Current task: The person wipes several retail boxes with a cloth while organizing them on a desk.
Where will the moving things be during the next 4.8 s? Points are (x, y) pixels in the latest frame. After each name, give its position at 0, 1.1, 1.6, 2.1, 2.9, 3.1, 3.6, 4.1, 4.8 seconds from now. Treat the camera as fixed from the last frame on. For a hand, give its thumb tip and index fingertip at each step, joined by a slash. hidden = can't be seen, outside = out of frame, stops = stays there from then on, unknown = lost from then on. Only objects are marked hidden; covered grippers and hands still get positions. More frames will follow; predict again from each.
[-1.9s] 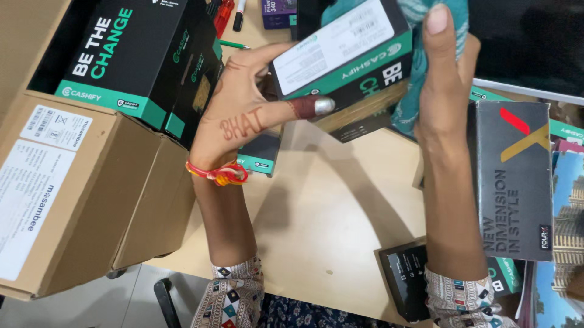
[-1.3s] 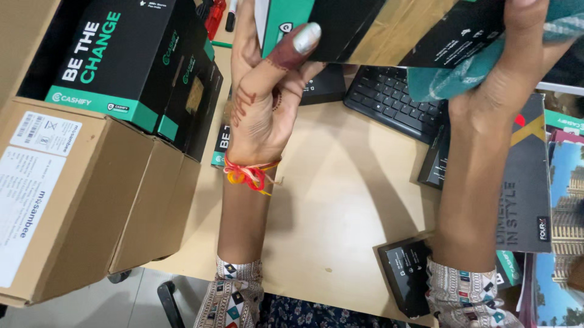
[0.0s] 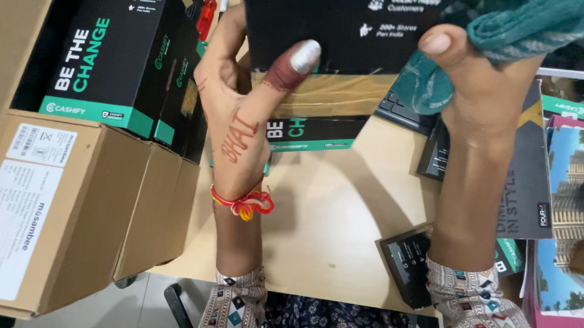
black and green Cashify box with brown tape: (342, 68) (390, 54) (337, 55) (466, 100) (393, 93) (328, 81) (338, 87) (318, 80) (273, 62)
teal checked cloth: (484, 46) (514, 55) (370, 43) (396, 53) (442, 69) (355, 61) (297, 75) (372, 42) (422, 115)
left hand: (315, 62)/(288, 26) (318, 38)/(365, 19) (313, 43)/(343, 8) (470, 110)/(441, 41) (355, 72)/(352, 31) (290, 68)/(288, 22) (222, 51)/(235, 13) (249, 35)/(276, 5) (166, 64)/(166, 24)
right hand: (427, 54)/(459, 42) outside (362, 115)/(374, 39) unknown

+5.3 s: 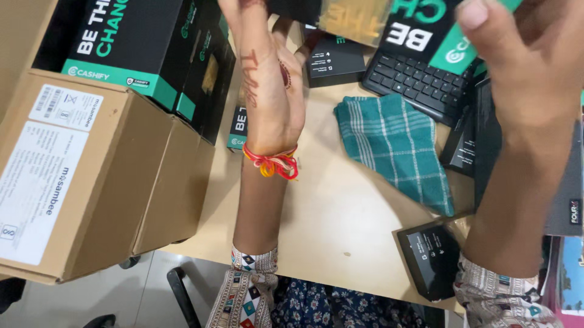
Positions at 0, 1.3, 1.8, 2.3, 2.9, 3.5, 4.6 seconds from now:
black and green Cashify box with brown tape: (374, 20) (73, 31) (78, 46) (102, 43) stops
black and green Cashify box with wide brown tape: (238, 123) (238, 123) (238, 123) (238, 123) (238, 123) (238, 123) (270, 109)
left hand: (244, 18)/outside (198, 24)/outside (184, 25)/outside (126, 43)/(89, 16) (15, 28)/outside (70, 33)/(58, 37) (310, 97)/(272, 51)

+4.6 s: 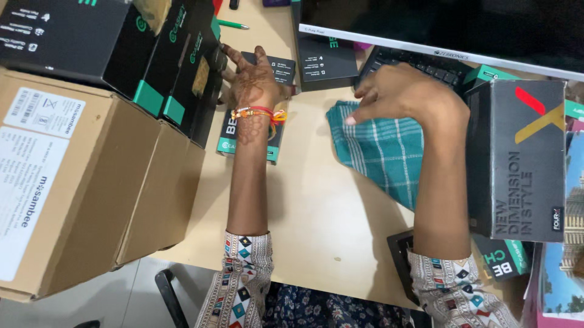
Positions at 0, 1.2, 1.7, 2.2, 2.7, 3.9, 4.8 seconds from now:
black and green Cashify box with wide brown tape: (257, 105) (349, 72) (353, 86) (341, 98) (328, 61) (266, 68) (326, 44)
teal checked cloth: (383, 146) (427, 80) (376, 76) (368, 79) (452, 135) (362, 139) (377, 118)
left hand: (297, 93)/(258, 47) (346, 119)/outside (351, 129)/(330, 3) (345, 126)/(336, 2) (340, 86)/outside (293, 13)/outside (252, 12)/outside
right hand: (356, 117)/(366, 88) (463, 61)/(471, 38) (362, 58)/(361, 29) (395, 100)/(365, 84) (472, 71)/(448, 54) (325, 37)/(308, 32) outside

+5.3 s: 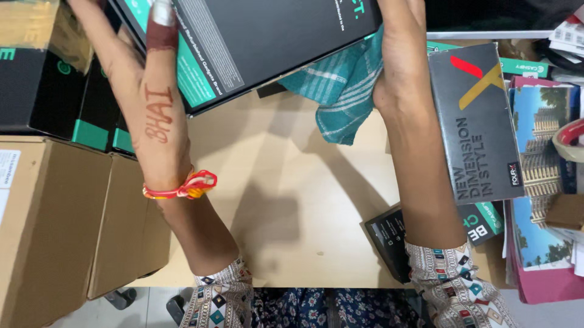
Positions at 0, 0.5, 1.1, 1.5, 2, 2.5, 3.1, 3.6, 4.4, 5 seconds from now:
black and green Cashify box with wide brown tape: (260, 41) (359, 70) (282, 64) (278, 55) (210, 70) (301, 48) (330, 50) (408, 68) (323, 87) (226, 59)
teal checked cloth: (342, 87) (436, 79) (361, 67) (353, 77) (250, 67) (435, 86) (412, 128) (496, 100) (388, 91) (357, 121)
left hand: (168, 36)/outside (330, 78)/(311, 16) (229, 39)/(203, 16) (212, 34)/(206, 20) (158, 56)/(198, 18) (229, 41)/(248, 24) (341, 84)/(301, 61) (401, 110)/(358, 52) (296, 29)/(265, 16) (107, 59)/(103, 34)
right hand: outside (416, 15)/outside (317, 43)/(344, 14) (314, 88)/(336, 18) (264, 121)/(285, 64) (403, 39)/outside (436, 5)/outside (458, 14)/(451, 9) (347, 9)/outside (308, 95)/(318, 46)

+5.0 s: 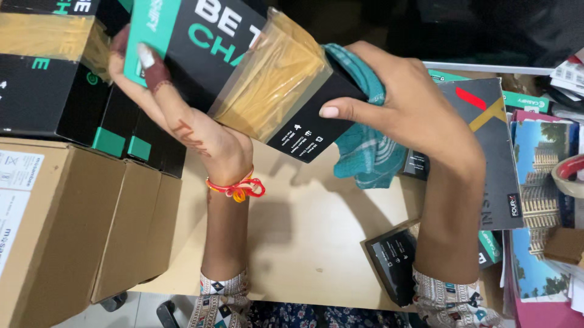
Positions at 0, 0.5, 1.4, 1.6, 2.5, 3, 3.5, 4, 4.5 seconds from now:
black and green Cashify box with wide brown tape: (251, 73) (378, 81) (289, 111) (292, 126) (314, 75) (194, 71) (211, 53) (236, 48) (261, 41)
teal checked cloth: (370, 137) (434, 158) (181, 186) stops
left hand: (143, 69)/(139, 44) (290, 104)/(285, 49) (222, 76)/(232, 53) (221, 76)/(234, 54) (89, 112)/(23, 74) outside (52, 122)/outside (307, 114)/(158, 18) (321, 107)/(177, 28)
right hand: (326, 110)/(337, 64) (506, 4)/(498, 13) (343, 116)/(343, 53) (325, 145)/(324, 60) (352, 57)/(339, 15) (250, 54)/(243, 12) (270, 31)/outside (316, 41)/outside (341, 26)/outside

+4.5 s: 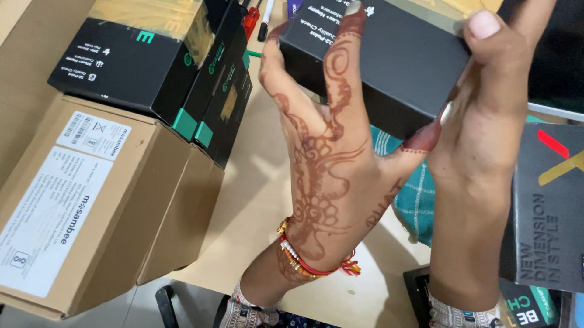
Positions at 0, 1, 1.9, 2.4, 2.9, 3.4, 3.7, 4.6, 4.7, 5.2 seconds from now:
black and green Cashify box with wide brown tape: (388, 50) (43, 228) outside outside outside outside outside outside outside outside
left hand: (435, 125)/(344, 26) (113, 276)/outside outside (45, 314)/outside (50, 312)/outside (40, 318)/outside (40, 297)/outside (74, 290)/outside (69, 294)/outside (63, 272)/outside
right hand: (476, 49)/outside (212, 165)/(219, 81) (109, 159)/(85, 101) (113, 134)/(80, 91) (168, 43)/(169, 24) outside outside outside outside/(222, 3) outside/(223, 4)

